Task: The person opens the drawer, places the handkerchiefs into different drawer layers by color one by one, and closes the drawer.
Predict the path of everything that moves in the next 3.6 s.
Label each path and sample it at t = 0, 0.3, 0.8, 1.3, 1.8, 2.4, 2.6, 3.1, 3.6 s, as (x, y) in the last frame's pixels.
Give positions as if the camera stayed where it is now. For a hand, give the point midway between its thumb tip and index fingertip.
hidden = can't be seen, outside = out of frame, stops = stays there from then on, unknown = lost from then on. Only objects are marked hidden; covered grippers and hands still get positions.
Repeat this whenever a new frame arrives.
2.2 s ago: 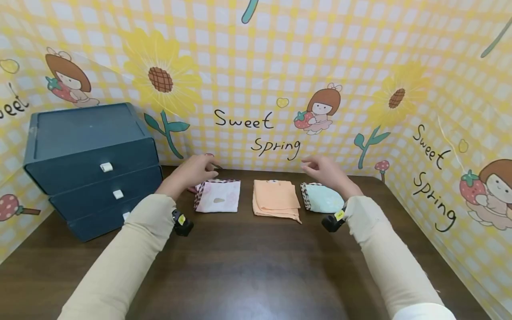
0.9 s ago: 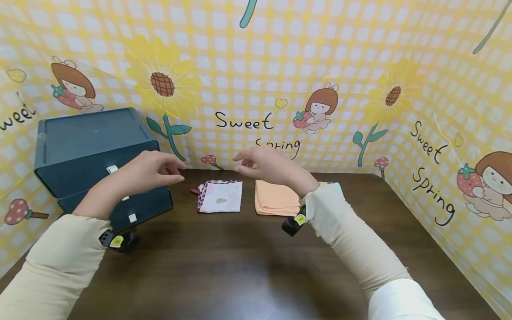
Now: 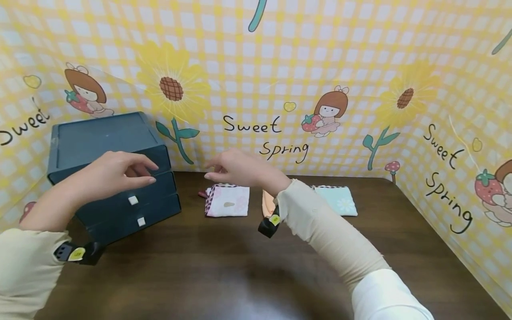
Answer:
dark blue drawer with white handle: (157, 158) (157, 158) (157, 158) (157, 158) (157, 158) (157, 158) (157, 158) (114, 171) (115, 172)
left hand: (151, 176) (137, 172) (115, 169) (99, 169) (80, 168) (60, 165) stops
right hand: (197, 174) (189, 177) (174, 179) (157, 180) (143, 181) (126, 180) (123, 181) (125, 178) (126, 178)

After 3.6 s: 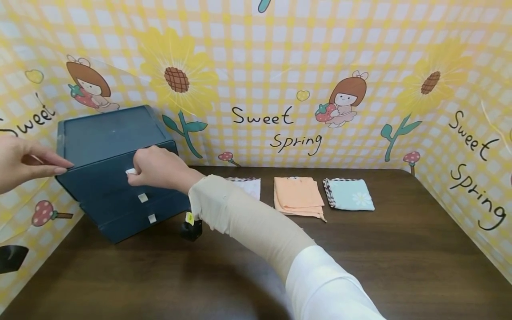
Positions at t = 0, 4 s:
dark blue drawer with white handle: (120, 172) (129, 202)
right hand: (133, 177) (166, 215)

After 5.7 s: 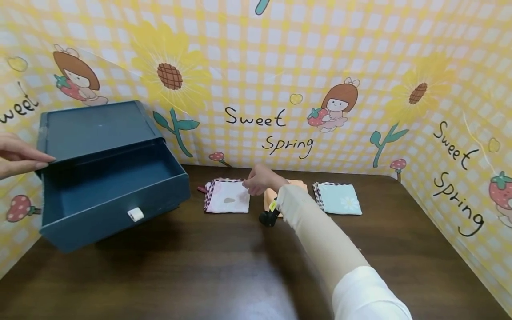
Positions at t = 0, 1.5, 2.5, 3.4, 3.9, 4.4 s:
pale pink handkerchief with checkered trim: (227, 196) (227, 196) (227, 194) (232, 192) (236, 188) (242, 174)
right hand: (237, 186) (236, 195) (233, 191) (234, 181) (234, 175) (240, 159)

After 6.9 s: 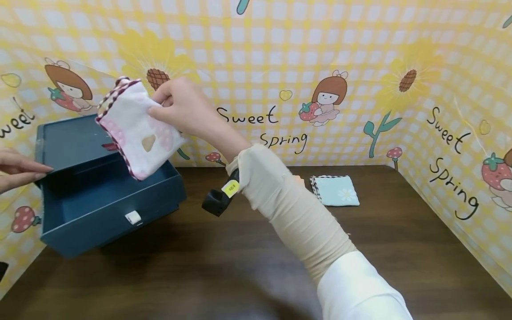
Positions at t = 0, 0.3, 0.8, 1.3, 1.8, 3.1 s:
pale pink handkerchief with checkered trim: (138, 129) (116, 140) (90, 163) (107, 173) (113, 180) (109, 192)
right hand: (142, 112) (121, 122) (90, 148) (117, 152) (127, 164) (135, 170)

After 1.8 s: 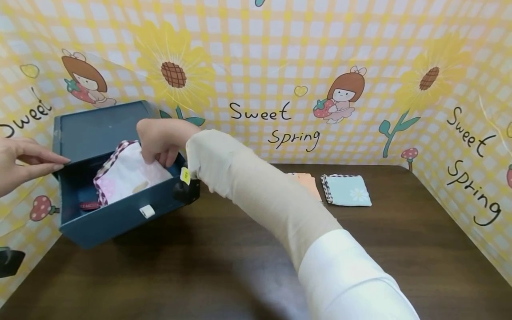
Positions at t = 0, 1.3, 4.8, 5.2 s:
pale pink handkerchief with checkered trim: (130, 174) (124, 186) (126, 181) (126, 181)
right hand: (142, 158) (149, 165) (147, 225) (146, 217)

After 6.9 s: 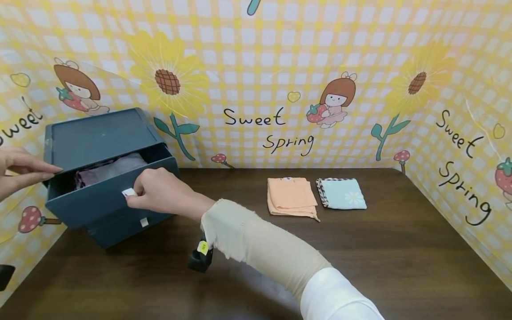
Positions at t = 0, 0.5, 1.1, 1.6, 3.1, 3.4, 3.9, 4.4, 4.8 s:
dark blue drawer with white handle: (114, 192) (114, 188) (114, 184) (112, 180) (112, 174) stops
dark blue drawer with white handle: (122, 222) (122, 222) (122, 222) (122, 222) (122, 222) (122, 222) (117, 196) (123, 197) (125, 201)
right hand: (133, 201) (134, 197) (132, 193) (128, 187) (120, 186) (126, 196) (131, 210) (134, 209) (136, 214)

